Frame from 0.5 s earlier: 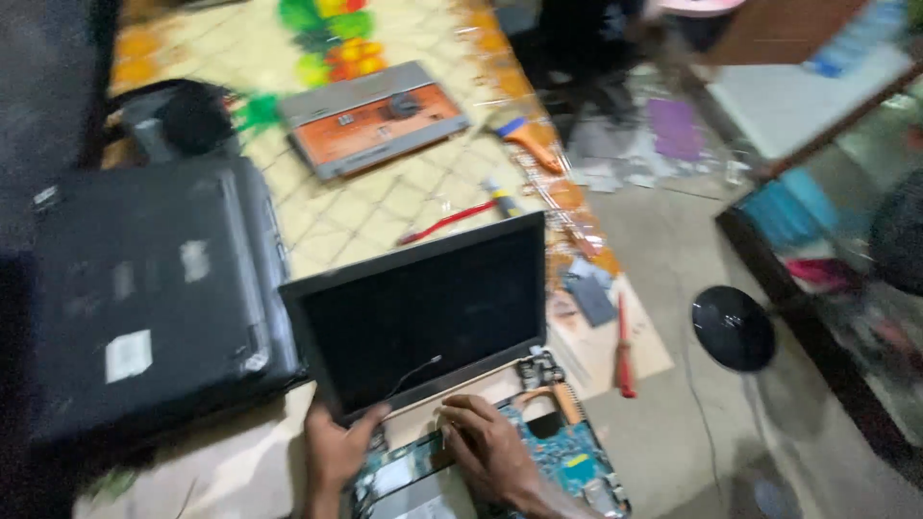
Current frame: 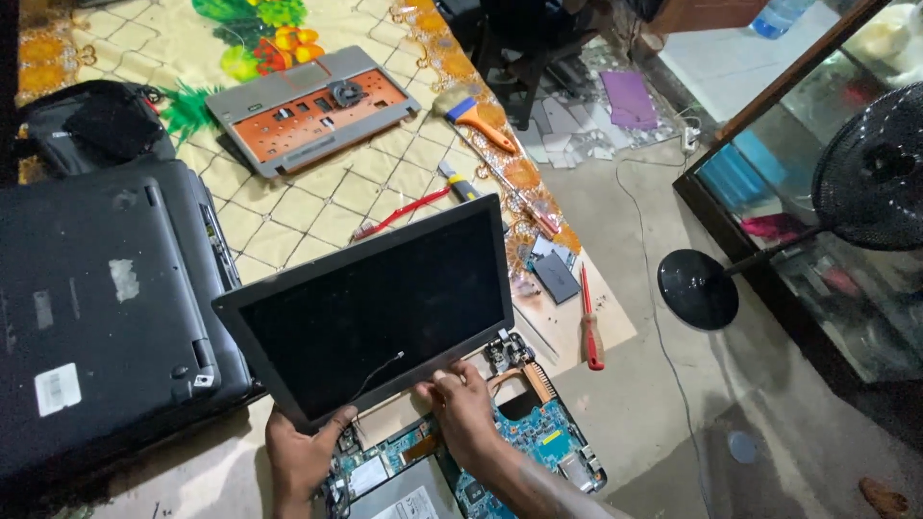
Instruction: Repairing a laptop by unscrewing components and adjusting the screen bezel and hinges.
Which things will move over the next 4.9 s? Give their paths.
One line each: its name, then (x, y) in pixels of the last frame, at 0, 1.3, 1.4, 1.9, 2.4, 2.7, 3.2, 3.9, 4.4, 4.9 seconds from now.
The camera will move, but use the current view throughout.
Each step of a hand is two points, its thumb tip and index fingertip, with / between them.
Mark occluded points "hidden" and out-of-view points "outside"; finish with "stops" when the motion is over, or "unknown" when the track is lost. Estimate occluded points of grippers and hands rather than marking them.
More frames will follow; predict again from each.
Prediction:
black screen of the disassembled laptop: (375, 317) (396, 307) (397, 307) (400, 307) (395, 306) (396, 297) (398, 298) (405, 293) (419, 282) (419, 282)
left hand: (350, 408)/(311, 399) (393, 299)/(346, 230) (399, 291)/(353, 224) (404, 278)/(374, 238) (401, 276)/(370, 235) (398, 299)/(380, 247) (387, 296)/(361, 260) (390, 289)/(367, 245) (455, 289)/(454, 270) (535, 333)/(537, 320)
right hand: (442, 376)/(441, 363) (455, 364)/(526, 270) (449, 368)/(520, 271) (437, 363)/(517, 270) (442, 362)/(514, 275) (445, 367)/(517, 273) (448, 352)/(520, 272) (554, 333)/(558, 303) (595, 330)/(602, 317) (597, 337)/(611, 316)

